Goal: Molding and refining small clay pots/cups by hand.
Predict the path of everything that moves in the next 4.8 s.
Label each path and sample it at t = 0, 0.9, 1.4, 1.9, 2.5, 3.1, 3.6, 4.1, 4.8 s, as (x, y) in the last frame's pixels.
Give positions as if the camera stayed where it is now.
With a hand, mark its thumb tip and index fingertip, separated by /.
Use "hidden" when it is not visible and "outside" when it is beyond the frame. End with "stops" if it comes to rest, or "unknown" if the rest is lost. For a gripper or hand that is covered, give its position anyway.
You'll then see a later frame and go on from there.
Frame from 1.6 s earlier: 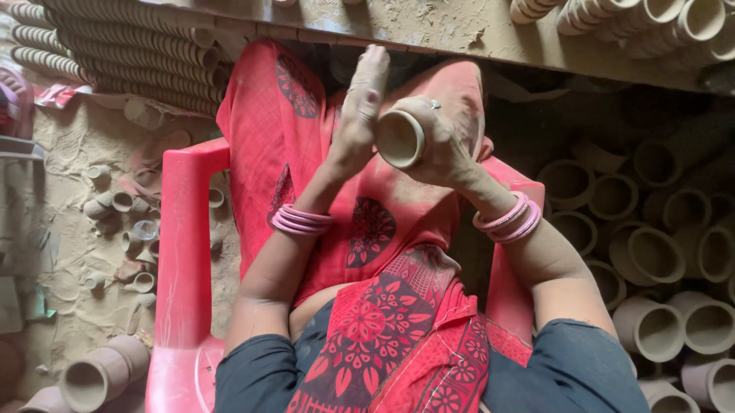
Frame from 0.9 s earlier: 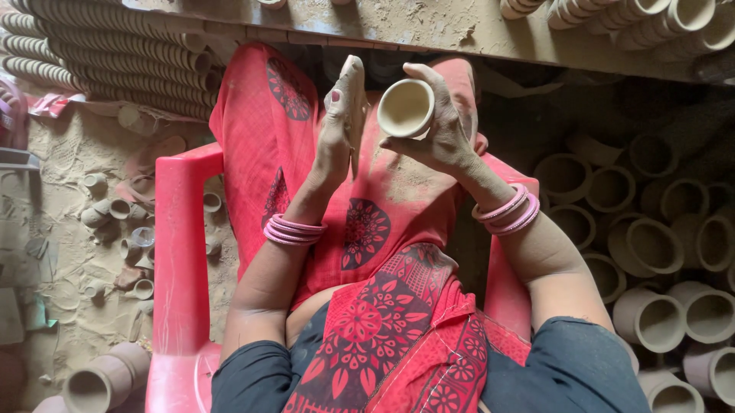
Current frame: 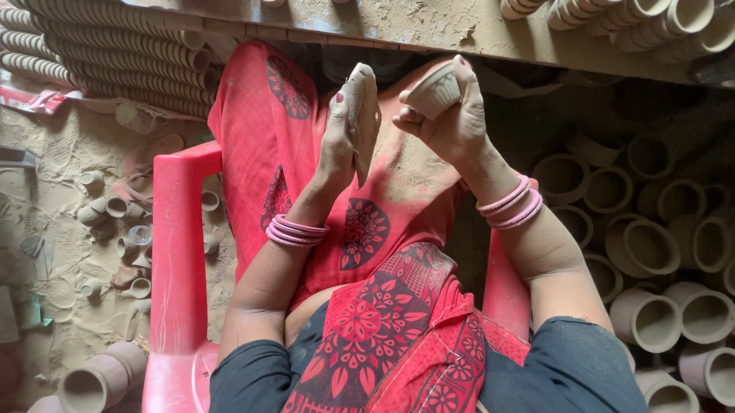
small ribbed clay cup: (434, 91) (411, 84) (404, 88) (409, 106) (386, 116) (392, 102) (407, 95) (417, 92) (397, 98)
grey sanding sheet: (366, 124) (363, 124) (340, 109) (355, 109) (365, 142) (361, 95) (350, 94) (361, 105) (356, 119)
left hand: (340, 95)/(362, 71) (328, 94)/(357, 71) (395, 113)/(381, 62) (404, 104)/(390, 58) (362, 64)/(359, 25) (341, 89)/(358, 47) (392, 114)/(394, 66) (406, 125)/(404, 83) (344, 99)/(351, 57)
right hand: (468, 59)/(419, 82) (442, 71)/(418, 66) (424, 87)/(401, 87) (410, 111)/(397, 103) (397, 123)/(383, 118) (423, 95)/(397, 89) (414, 106)/(403, 93) (420, 102)/(411, 91) (423, 99)/(398, 84)

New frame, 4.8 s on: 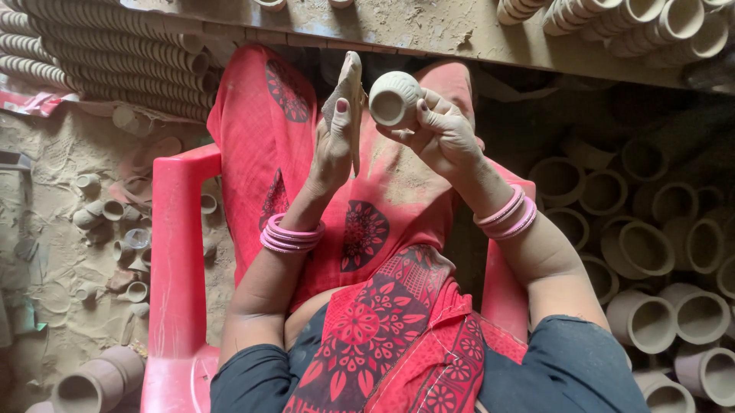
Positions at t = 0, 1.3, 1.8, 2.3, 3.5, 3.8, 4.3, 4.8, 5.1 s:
small ribbed clay cup: (395, 100) (388, 109) (407, 105) (409, 92) (397, 93) (389, 109) (402, 105) hidden hidden
grey sanding sheet: (355, 120) (367, 127) (346, 110) (361, 109) (354, 103) (354, 116) (351, 104) (349, 98) (357, 97)
left hand: (342, 101)/(349, 59) (352, 101)/(375, 72) (398, 127)/(395, 81) (406, 130)/(410, 93) (392, 123)/(396, 87) (349, 92)/(359, 72) (397, 128)/(396, 85) (395, 116)/(393, 71) (396, 119)/(395, 74)
right hand: (421, 101)/(396, 86) (393, 131)/(391, 100) (405, 128)/(400, 109) (410, 118)/(403, 102) (397, 125)/(393, 120) (398, 133)/(391, 115) (403, 127)/(396, 115) (399, 127)/(395, 114) (403, 122)/(399, 118)

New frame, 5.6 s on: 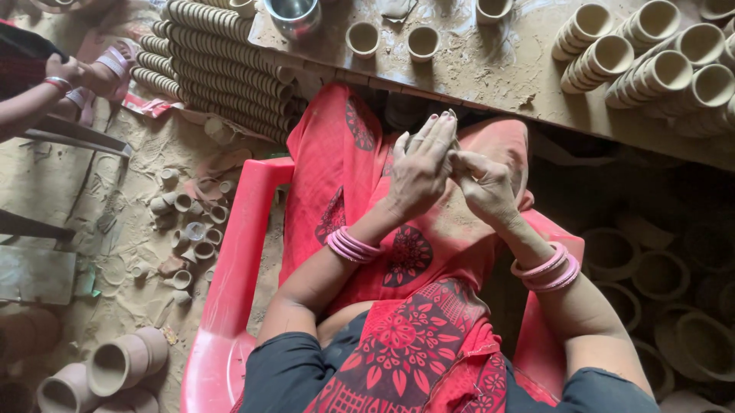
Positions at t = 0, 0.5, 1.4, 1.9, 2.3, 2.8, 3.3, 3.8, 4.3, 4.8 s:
small ribbed clay cup: hidden (445, 152) (434, 156) (428, 158) (433, 168) (430, 163) (543, 113) (493, 113) (410, 71) outside
grey sanding sheet: (410, 142) (419, 150) (427, 144) (431, 141) (435, 152) (441, 166) (495, 138) (380, 151) (303, 160) (313, 167)
left hand: (451, 160)/(452, 121) (414, 132)/(425, 119) (447, 150)/(455, 114) (419, 133)/(440, 129) (439, 147)/(444, 112) (418, 124)/(442, 119) (466, 116)/(494, 127) (351, 127)/(350, 98) (349, 167)/(349, 142) (350, 179)/(350, 151)
right hand: (453, 170)/(449, 155) (450, 172)/(445, 155) (445, 178)/(442, 171) (436, 180)/(428, 173) (436, 189)/(430, 178) (442, 192)/(431, 183) (482, 176)/(492, 163) (480, 179)/(478, 170) (441, 138)/(441, 131) (360, 39)/(358, 35)

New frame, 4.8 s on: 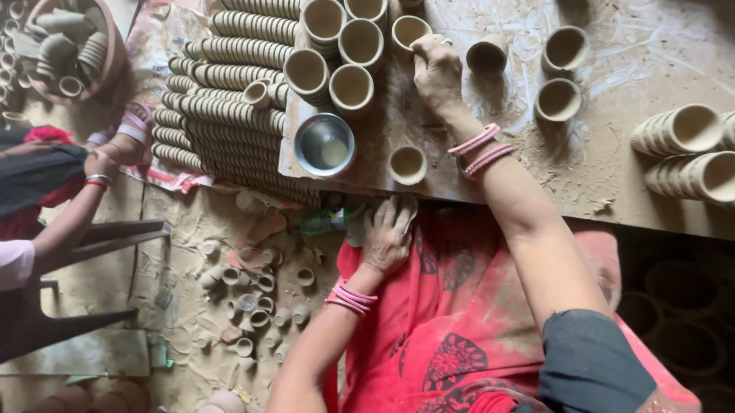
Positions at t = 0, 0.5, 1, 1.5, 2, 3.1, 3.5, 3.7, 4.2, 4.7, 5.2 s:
small ribbed clay cup: (410, 33) (405, 18) (458, 13) (458, 13) (458, 13) (458, 13) (458, 13) (458, 13) hidden hidden hidden
grey sanding sheet: (365, 221) (361, 221) (373, 206) (373, 204) (369, 197) (371, 202) (372, 203) (376, 206) (373, 201) (371, 190) (360, 181)
small ribbed clay cup: (558, 101) (558, 101) (558, 101) (579, 91) (609, 107) (604, 110) (631, 141) stops
small ribbed clay cup: (487, 60) (487, 60) (487, 60) (487, 60) (487, 60) (487, 60) (487, 60) (505, 38) (532, 78) (649, 177) (686, 269)
left hand: (409, 231)/(409, 201) (406, 230)/(405, 201) (410, 219)/(413, 189) (410, 212)/(412, 183) (408, 206)/(409, 178) (413, 209)/(413, 182) (416, 212)/(416, 183) (421, 211)/(420, 183) (418, 205)/(416, 176) (412, 198)/(413, 172) (402, 180)/(401, 159)
right hand: (416, 50)/(413, 46) (427, 56)/(410, 30) (597, 76)/(619, 68) (569, 101)/(571, 94) (622, 108)/(579, 97) (564, 113)/(565, 114) (500, 72)/(516, 45) (507, 24)/(496, 26) (568, 93)/(569, 76) (688, 190)/(663, 148) (731, 239)/(692, 227)

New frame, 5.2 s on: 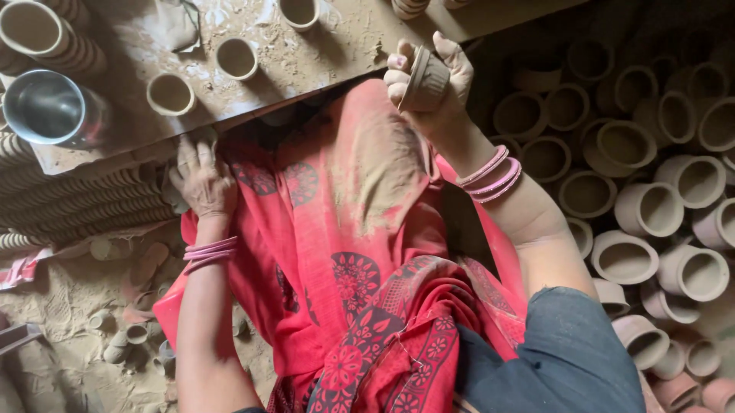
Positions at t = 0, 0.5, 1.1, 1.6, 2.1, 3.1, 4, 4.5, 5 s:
grey sanding sheet: (178, 178) (364, 181) (327, 167) (294, 176) (330, 167) (294, 180) (296, 173) (357, 176) (308, 185)
small ribbed clay cup: (425, 80) (397, 132) (386, 124) (405, 120) hidden hidden hidden hidden hidden
left hand: (222, 156)/(206, 138) (336, 158)/(354, 138) (317, 169)/(314, 136) (284, 185)/(263, 141) (421, 192)/(445, 152) (351, 123)/(316, 75) (381, 161)/(381, 129) (355, 129)/(347, 89) (366, 147)/(338, 100)
right hand: (441, 35)/(407, 44) (404, 81)/(391, 99) (394, 79)/(373, 95) (412, 59)/(382, 113) (382, 70)/(363, 118) (357, 89)/(381, 61) (362, 110)/(355, 99) (349, 116)/(339, 113) (346, 143)/(336, 132)

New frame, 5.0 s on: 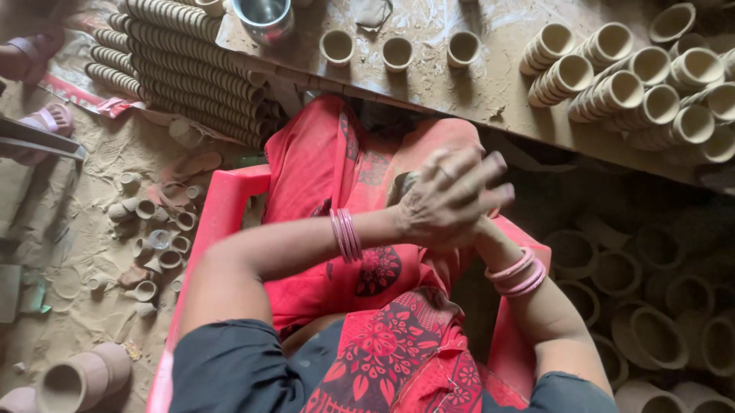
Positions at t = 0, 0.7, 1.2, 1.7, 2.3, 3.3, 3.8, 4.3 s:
grey sanding sheet: (405, 186) (432, 218) (396, 183) (427, 221) (410, 180) (395, 229) (402, 178) (433, 221)
left hand: (465, 185)/(469, 143) (434, 165)/(446, 150) (429, 237)/(460, 237) (430, 161)/(448, 148) (466, 235)/(491, 212) (441, 232)/(469, 205) (447, 252)/(483, 239) (435, 178)/(446, 155)
right hand: (441, 182)/(434, 173) (446, 177)/(440, 179) (470, 174)/(457, 178) (444, 178)/(442, 181) (443, 183)/(442, 177) (433, 187)/(433, 183) (443, 182)/(439, 177) (442, 179)/(433, 172)

